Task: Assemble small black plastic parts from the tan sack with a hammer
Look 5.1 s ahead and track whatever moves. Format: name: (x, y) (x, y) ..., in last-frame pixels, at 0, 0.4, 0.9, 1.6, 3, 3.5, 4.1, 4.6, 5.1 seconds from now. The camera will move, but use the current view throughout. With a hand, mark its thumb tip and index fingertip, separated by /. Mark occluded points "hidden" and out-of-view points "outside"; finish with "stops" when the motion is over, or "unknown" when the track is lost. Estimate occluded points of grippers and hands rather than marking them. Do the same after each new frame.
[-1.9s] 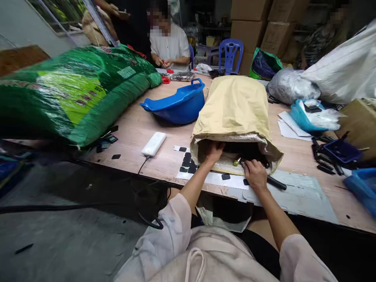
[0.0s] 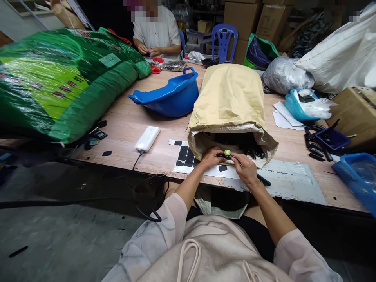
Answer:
small hammer with yellow tip and black handle: (247, 168) (247, 168) (254, 167) (254, 162) (254, 163) (254, 163) (250, 168) (245, 170) (249, 171)
small black plastic part: (222, 156) (222, 156) (225, 156) (240, 195) hidden hidden hidden hidden hidden
small black plastic part: hidden hidden hidden hidden (221, 140) (221, 155) stops
left hand: (225, 160)/(226, 156) (225, 159)/(224, 157) (225, 159)/(225, 156) (237, 196)/(237, 192) (223, 140)/(222, 137) (222, 158)/(223, 154) stops
right hand: (233, 157)/(230, 154) (231, 158)/(228, 155) (238, 155)/(235, 152) (240, 154)/(239, 153) (239, 154)/(239, 154) (239, 154)/(239, 153) (236, 156)/(233, 153) (231, 158)/(227, 153) (235, 158)/(231, 153)

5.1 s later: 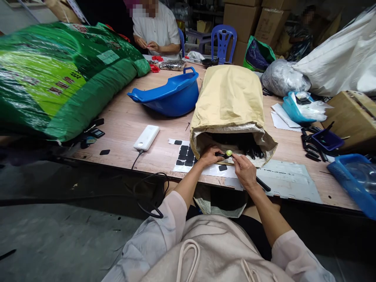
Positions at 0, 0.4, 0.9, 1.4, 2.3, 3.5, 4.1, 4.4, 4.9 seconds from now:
small hammer with yellow tip and black handle: (248, 171) (253, 165) (253, 164) (252, 163) (254, 164) (255, 167) (249, 169) (252, 169) (256, 164)
small black plastic part: (222, 154) (222, 155) (237, 191) hidden hidden hidden hidden hidden hidden
left hand: (223, 158)/(224, 156) (223, 159)/(224, 156) (238, 194)/(238, 190) (228, 206)/(231, 199) (217, 135)/(214, 134) (226, 159)/(226, 156) stops
right hand: (235, 158)/(231, 153) (240, 155)/(239, 153) (239, 155)/(239, 154) (239, 156)/(238, 155) (239, 155)/(239, 155) (241, 156)/(239, 150) (234, 158)/(231, 153) (238, 158)/(234, 153) (242, 154)/(240, 153)

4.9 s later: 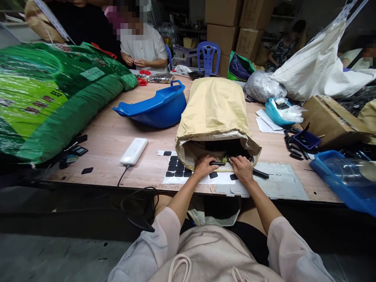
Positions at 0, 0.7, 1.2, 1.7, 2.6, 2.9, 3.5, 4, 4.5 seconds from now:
small black plastic part: (217, 163) (221, 206) hidden hidden hidden hidden hidden hidden hidden
small black plastic part: hidden hidden hidden hidden (215, 163) (216, 163) (217, 163) (217, 164) (229, 211)
left hand: (216, 165)/(217, 163) (222, 210)/(224, 203) unknown

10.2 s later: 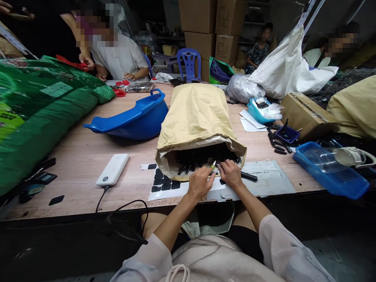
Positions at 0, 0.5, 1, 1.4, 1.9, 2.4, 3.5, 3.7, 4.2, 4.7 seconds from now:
small hammer with yellow tip and black handle: (234, 171) (235, 171) (235, 171) (237, 180) (230, 185) (237, 182) (238, 174) stops
small black plastic part: (213, 174) (231, 156) (211, 172) (209, 171) (207, 172) (211, 171) (222, 216) hidden hidden hidden
small black plastic part: hidden hidden hidden hidden hidden hidden hidden hidden (184, 164) (206, 172)
left hand: (215, 172)/(217, 169) (232, 154)/(231, 145) (210, 175)/(211, 170) (211, 174)/(210, 171) (212, 173)/(209, 173) (211, 175)/(210, 171) (222, 224)/(225, 215) (214, 190)/(216, 188) (187, 167)/(186, 164) (207, 175)/(208, 170)
right hand: (220, 165)/(220, 166) (220, 166)/(220, 166) (222, 167)/(220, 164) (224, 169)/(220, 162) (218, 176)/(211, 168) (224, 172)/(218, 165) (226, 169)/(221, 165) stops

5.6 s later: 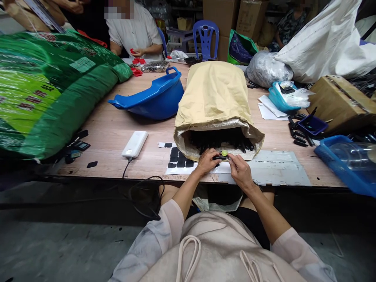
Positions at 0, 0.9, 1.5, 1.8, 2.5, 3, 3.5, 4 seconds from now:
small hammer with yellow tip and black handle: (243, 172) (250, 163) (251, 162) (251, 162) (251, 162) (251, 162) (250, 161) (244, 166)
small black plastic part: (220, 157) (220, 157) (236, 187) hidden hidden hidden hidden hidden
small black plastic part: hidden hidden hidden hidden hidden (215, 150) (219, 157) (220, 157)
left hand: (220, 160)/(222, 156) (220, 160)/(222, 156) (232, 188)/(234, 184) (226, 201)/(228, 197) (202, 145)/(201, 142) (215, 152)/(216, 149) (219, 159)/(220, 154) (220, 159)/(219, 156)
right hand: (231, 161)/(225, 153) (238, 154)/(234, 149) (239, 154)/(235, 150) (239, 155)/(235, 150) (238, 155)/(234, 151) (238, 155)/(234, 150) (238, 155)/(234, 150) (233, 157)/(228, 150)

